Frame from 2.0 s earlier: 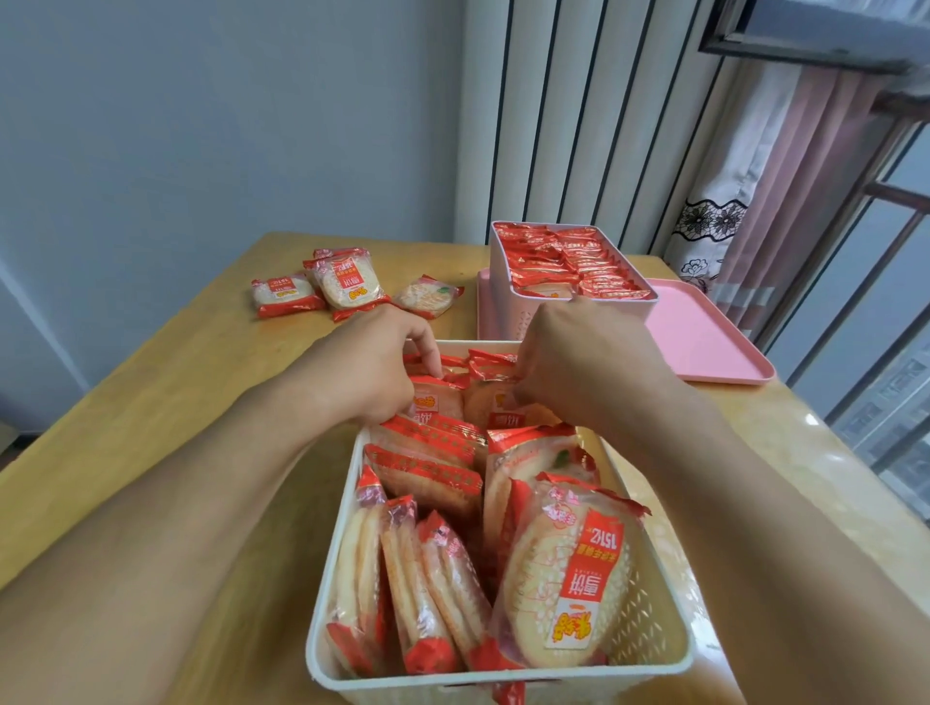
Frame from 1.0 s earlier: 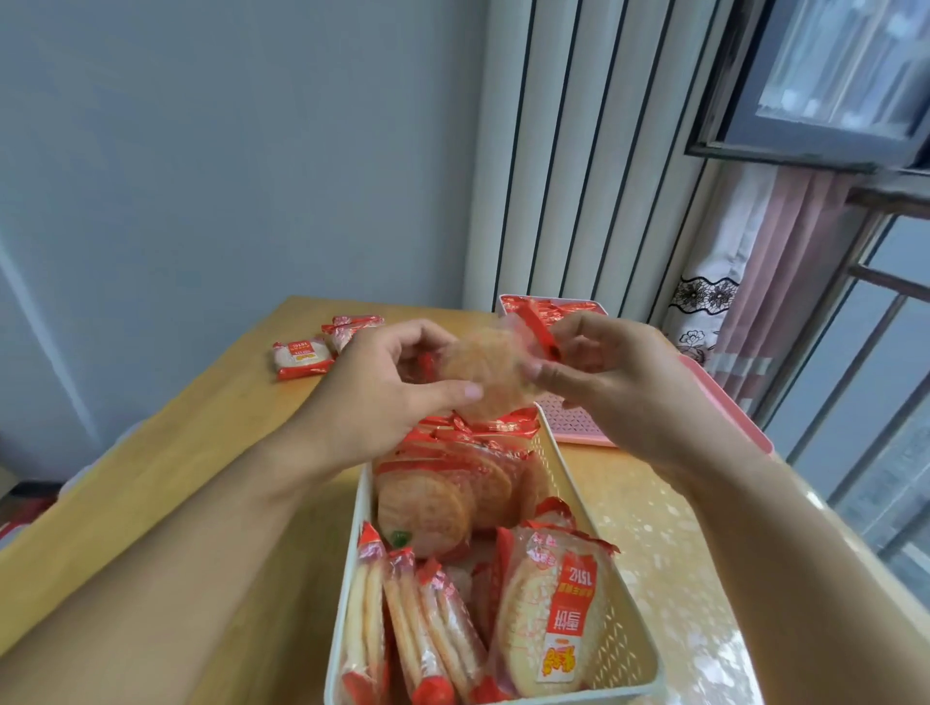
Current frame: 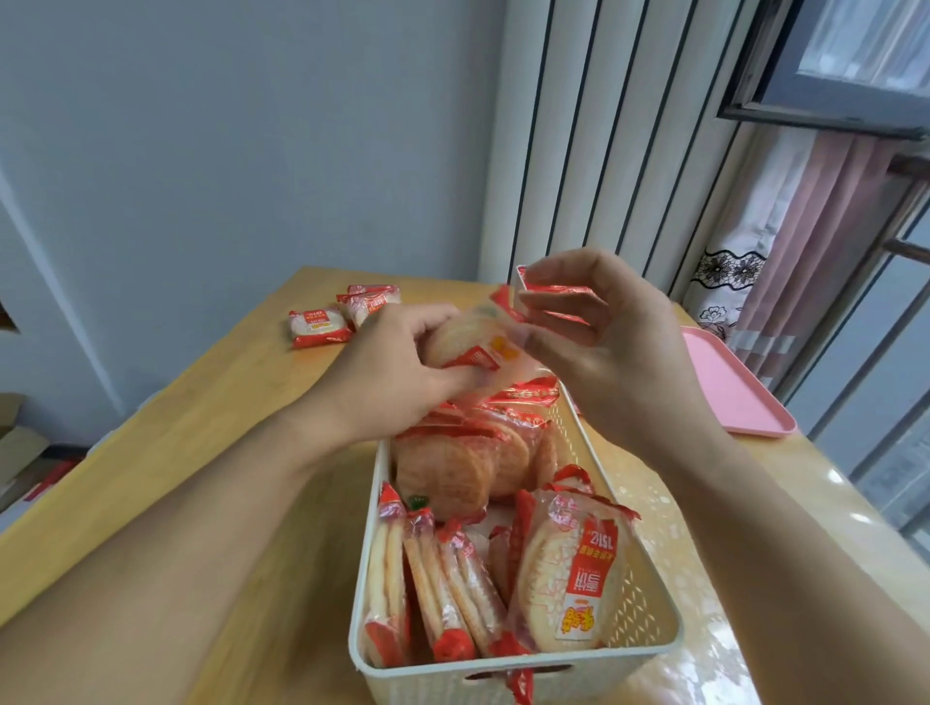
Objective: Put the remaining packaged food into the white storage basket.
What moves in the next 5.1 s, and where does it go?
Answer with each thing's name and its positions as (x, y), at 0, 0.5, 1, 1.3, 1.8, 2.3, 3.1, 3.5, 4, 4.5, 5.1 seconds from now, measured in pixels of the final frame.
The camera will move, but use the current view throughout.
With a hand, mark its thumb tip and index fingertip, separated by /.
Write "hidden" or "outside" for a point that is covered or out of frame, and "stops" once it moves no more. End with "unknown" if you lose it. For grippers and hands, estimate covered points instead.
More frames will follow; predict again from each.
red-edged rice cracker packet: (477, 346) (437, 351) (465, 415) (464, 423) (453, 437) stops
red-edged rice cracker packet: (497, 448) (462, 463) (473, 469) (488, 471) (524, 386) (483, 331) (514, 379) (518, 411) (510, 427) (490, 436) hidden
red-edged rice cracker packet: hidden hidden hidden hidden (544, 459) (544, 459) (544, 459) (544, 459) (544, 459) (539, 446) (534, 434)
left hand: (501, 377)/(495, 348) (461, 362)/(442, 329) (477, 413)/(492, 367) (471, 396)/(471, 371) (431, 426)/(438, 409) (461, 318)/(469, 328) (437, 441)/(448, 408) (426, 439)/(430, 413) (448, 440)/(469, 370) (462, 453)/(448, 405) (452, 439)/(481, 392)
right hand: (509, 332)/(529, 287) (467, 453)/(464, 445) (513, 486)/(478, 466) (493, 470)/(487, 464) (540, 371)/(526, 341) (510, 399)/(511, 386) (535, 367)/(532, 339) (536, 393)/(515, 365) (530, 420)/(516, 390) (522, 437)/(537, 417) (533, 412)/(514, 365)

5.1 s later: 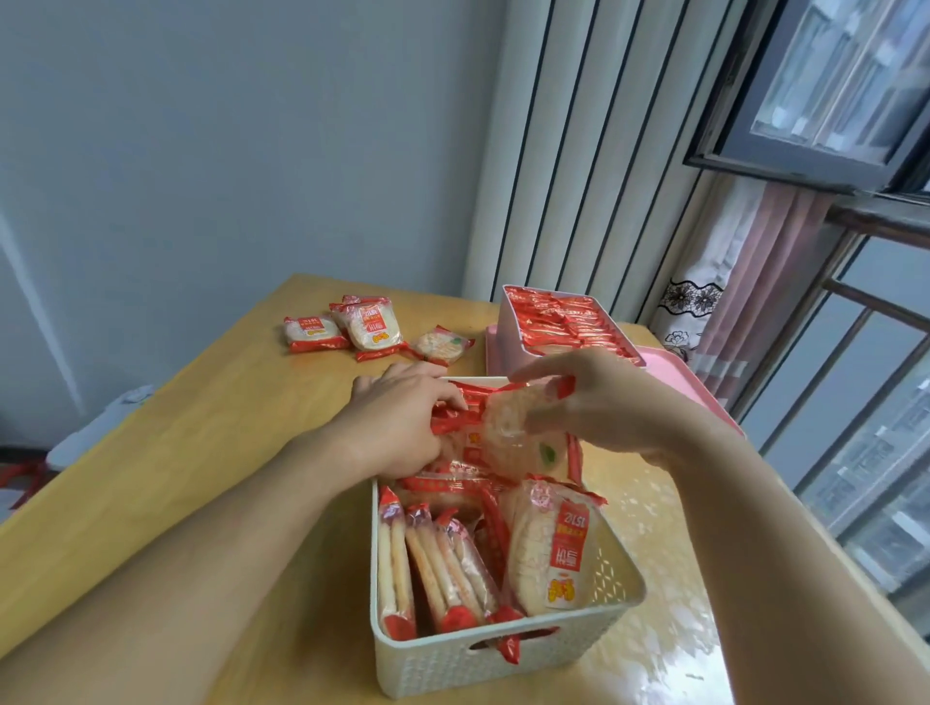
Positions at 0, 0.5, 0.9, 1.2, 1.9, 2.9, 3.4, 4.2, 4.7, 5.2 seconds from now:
red-edged rice cracker packet: (526, 433) (498, 421) (493, 420) (494, 420) (500, 444) stops
red-edged rice cracker packet: hidden hidden hidden hidden (504, 362) (439, 431) (435, 445) (450, 445) stops
red-edged rice cracker packet: hidden (478, 467) (478, 467) (478, 467) (478, 467) (478, 467) (476, 448) (483, 369) (485, 348) (522, 401)
left hand: (448, 440)/(475, 398) (424, 446)/(452, 338) (403, 441)/(451, 346) (398, 435)/(452, 346) (453, 381)/(466, 359) (439, 438)/(444, 393) (461, 439)/(469, 388) (495, 389)/(490, 343) (429, 297)/(451, 305) (490, 393)/(488, 333)
right hand: (524, 416)/(507, 374) (503, 424)/(508, 405) (512, 422)/(495, 402) (510, 411)/(488, 398) (513, 371)/(481, 354) (463, 425)/(436, 388) (504, 442)/(489, 440) (532, 372)/(526, 366) (509, 387)/(506, 386) (520, 392)/(505, 340)

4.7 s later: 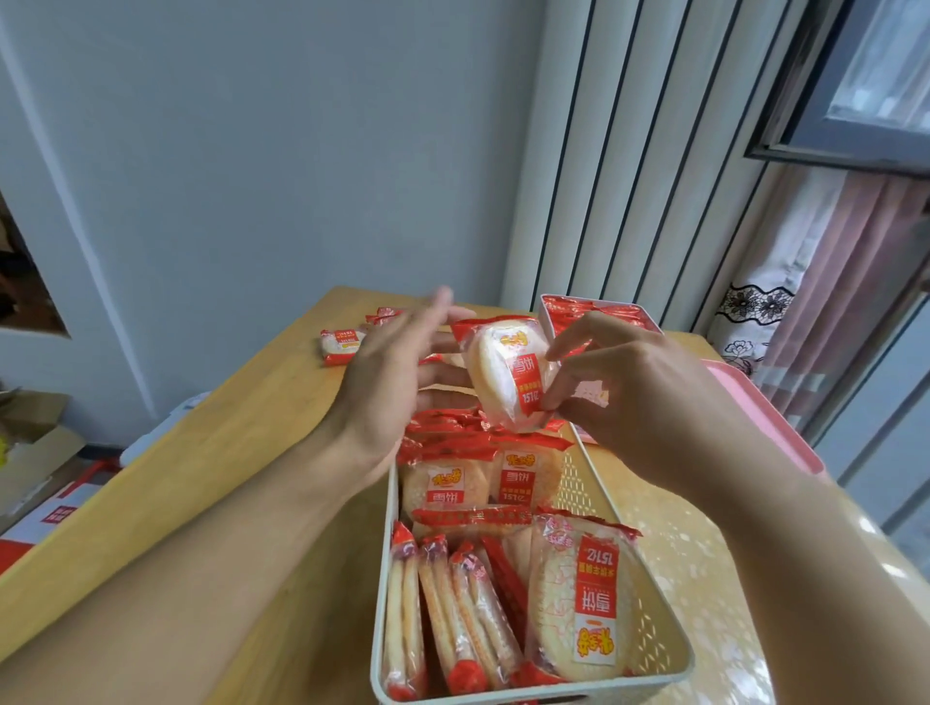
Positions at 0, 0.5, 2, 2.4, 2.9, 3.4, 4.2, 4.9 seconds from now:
red-edged rice cracker packet: (509, 371) (550, 428) (553, 481) (553, 481) (553, 481) hidden hidden hidden
red-edged rice cracker packet: (471, 520) (471, 520) (513, 425) (541, 385) (482, 466) (476, 489) (479, 476) (479, 476)
red-edged rice cracker packet: (581, 596) (581, 596) (581, 596) (581, 596) (581, 596) (591, 530) (579, 468) (593, 539)
red-edged rice cracker packet: hidden hidden (550, 556) (550, 556) (550, 556) (550, 556) (550, 556) (598, 559)
left hand: (450, 314)/(476, 322) (517, 417)/(516, 352) (507, 406)/(513, 401) (515, 382)/(505, 341) (494, 439)/(504, 417) (484, 473)/(487, 451) (482, 486)/(489, 386) (454, 462)/(509, 392)
right hand: (536, 413)/(533, 411) (550, 417)/(533, 360) (572, 356)/(573, 380) (557, 384)/(557, 336) (550, 457)/(553, 419) (595, 523)/(557, 465) (567, 444)/(557, 403) (599, 523)/(512, 499)

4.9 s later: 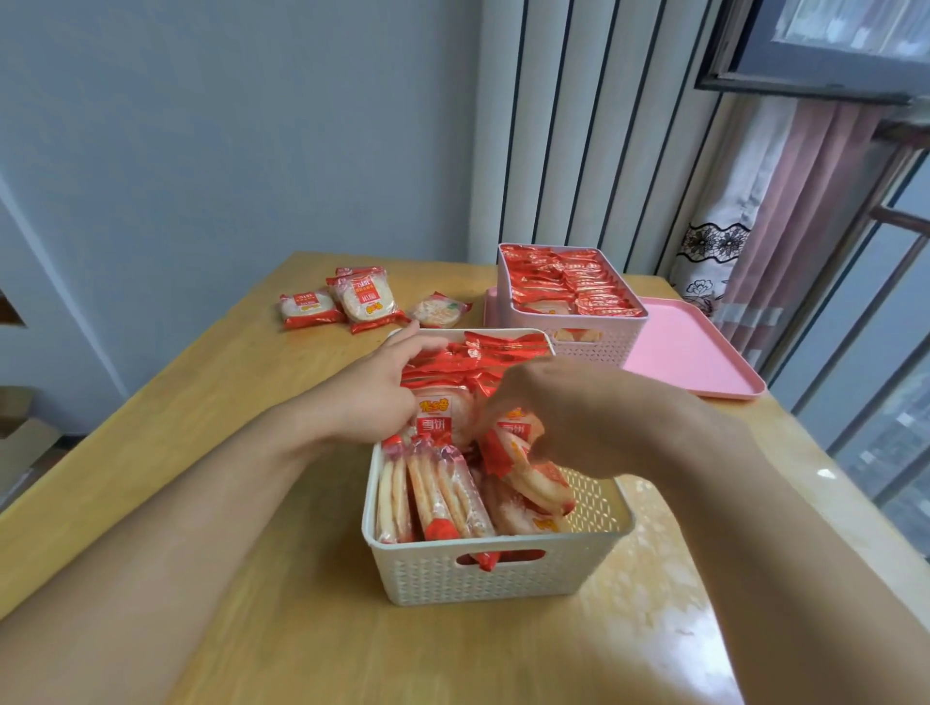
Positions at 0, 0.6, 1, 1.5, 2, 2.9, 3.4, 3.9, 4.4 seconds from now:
red-edged rice cracker packet: (525, 465) (485, 393) (434, 416) (448, 418) (437, 426) hidden hidden hidden hidden
red-edged rice cracker packet: (520, 512) (520, 512) (520, 512) (503, 493) (501, 445) (508, 431) (487, 442) stops
red-edged rice cracker packet: hidden hidden hidden hidden (492, 506) (492, 506) (492, 506) (509, 498) (526, 490)
left hand: (408, 403)/(458, 333) (422, 357)/(447, 335) (457, 392)/(461, 347) (456, 410)/(454, 371) (456, 408)/(454, 379) (480, 412)/(482, 377) (476, 407)/(500, 401) (482, 438)/(500, 410) (488, 441)/(502, 407)
right hand: (540, 444)/(458, 428) (494, 377)/(514, 346) (466, 419)/(438, 393) (532, 515)/(482, 495) (516, 466)/(518, 420) (529, 411)/(508, 373) (518, 480)/(512, 477) (489, 474)/(492, 475) (538, 466)/(544, 482)

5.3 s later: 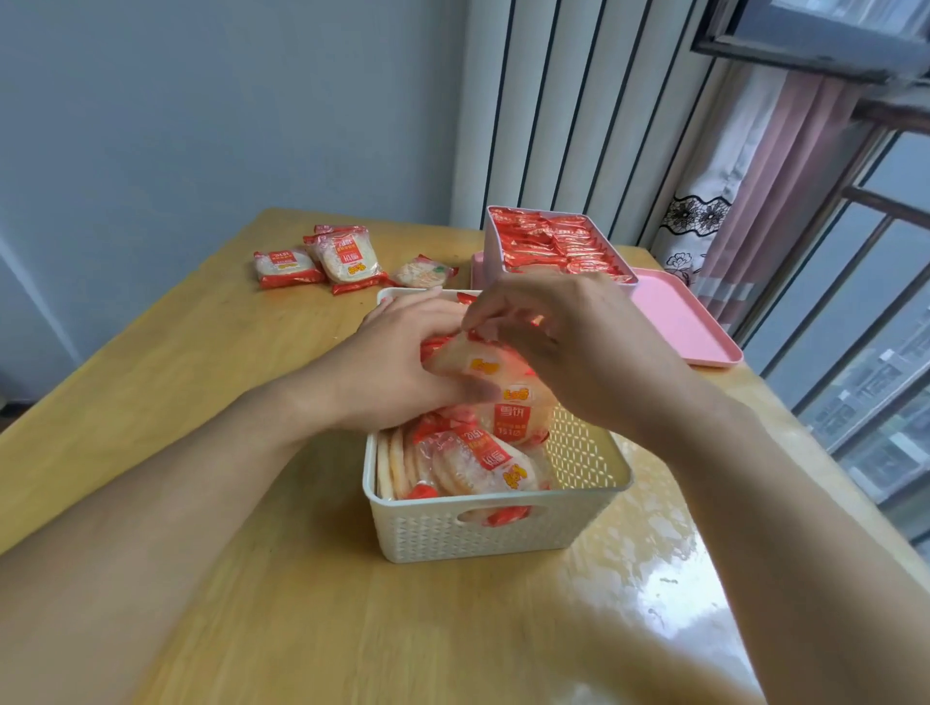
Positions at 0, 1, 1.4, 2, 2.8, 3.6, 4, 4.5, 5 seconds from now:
red-edged rice cracker packet: (477, 366) (435, 384) (446, 409) (423, 426) stops
red-edged rice cracker packet: (484, 458) (476, 443) (507, 427) (510, 429) (480, 443) (480, 443) hidden hidden hidden
red-edged rice cracker packet: (420, 464) (420, 464) (420, 464) (420, 464) (426, 463) (474, 381) (449, 320) (448, 308) (426, 296)
red-edged rice cracker packet: (389, 464) (389, 464) (389, 464) (389, 464) (389, 464) (389, 464) (389, 464) (433, 461) (511, 420)
left hand: (511, 391)/(505, 350) (450, 399)/(447, 373) (458, 407)/(455, 393) (410, 408)/(416, 382) (413, 400)/(413, 378) (458, 269)/(450, 336) (448, 273)/(414, 298) (440, 256)/(411, 271) (426, 234)/(398, 253)
right hand: (487, 322)/(466, 322) (501, 472)/(456, 382) (535, 419)/(461, 401) (529, 399)/(496, 384) (469, 500)/(399, 452) (482, 367)/(500, 319) (443, 433)/(406, 425) (458, 484)/(434, 449) (507, 395)/(497, 347)

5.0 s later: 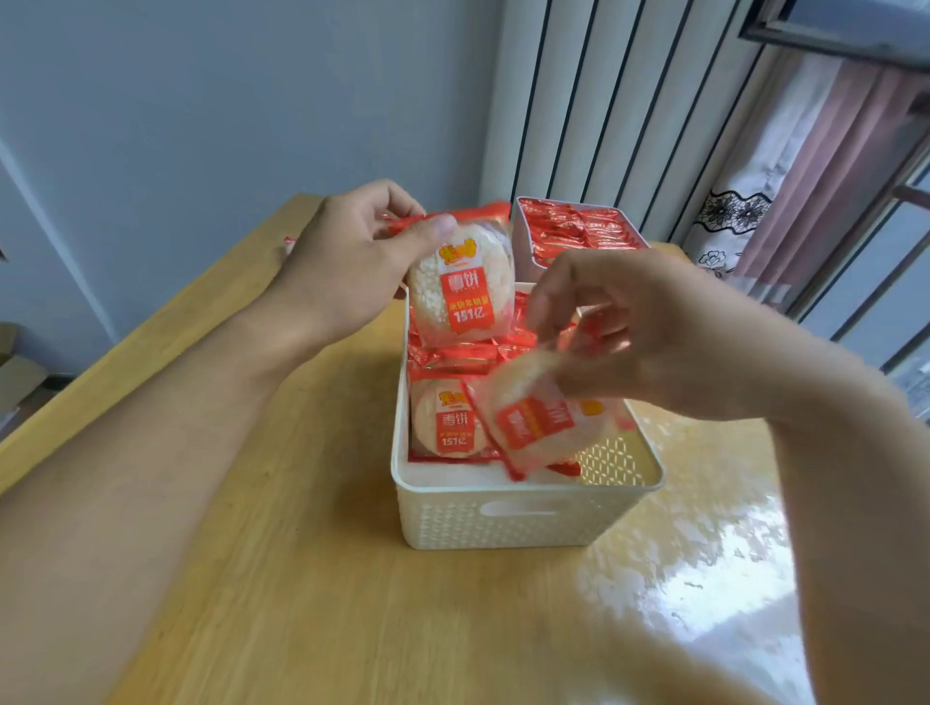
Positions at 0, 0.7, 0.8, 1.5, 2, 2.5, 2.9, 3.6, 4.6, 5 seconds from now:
red-edged rice cracker packet: (461, 282) (459, 433) stops
red-edged rice cracker packet: (545, 411) (551, 436) stops
red-edged rice cracker packet: (314, 252) (314, 252) (314, 252) (314, 252) (314, 252) (314, 252) (319, 252) (277, 244) (328, 283) (395, 245)
bunch of rice cracker packets: (374, 240) (374, 240) (374, 240) (374, 240) (374, 240) (374, 240) (333, 197) (305, 205) (386, 225) (548, 102)
rice cracker packet with green mark: (448, 264) (448, 264) (448, 264) (448, 264) (448, 264) (448, 264) (448, 264) (448, 264) (450, 275) (566, 223)
left hand: (462, 220)/(432, 239) (459, 393)/(495, 367) (462, 388)/(503, 347) (428, 420)/(502, 298) (512, 401)/(498, 273) (345, 269)/(319, 254) (293, 237)/(272, 255) (259, 234)/(242, 227) (331, 260)/(310, 262) (384, 215)/(375, 229)
right hand: (539, 386)/(531, 336) (567, 411)/(544, 385) (567, 404)/(545, 389) (558, 415)/(549, 373) (526, 425)/(540, 365) (387, 248)/(388, 214) (345, 235)/(378, 200) (356, 270)/(339, 245) (401, 269)/(438, 265) (529, 149)/(551, 188)

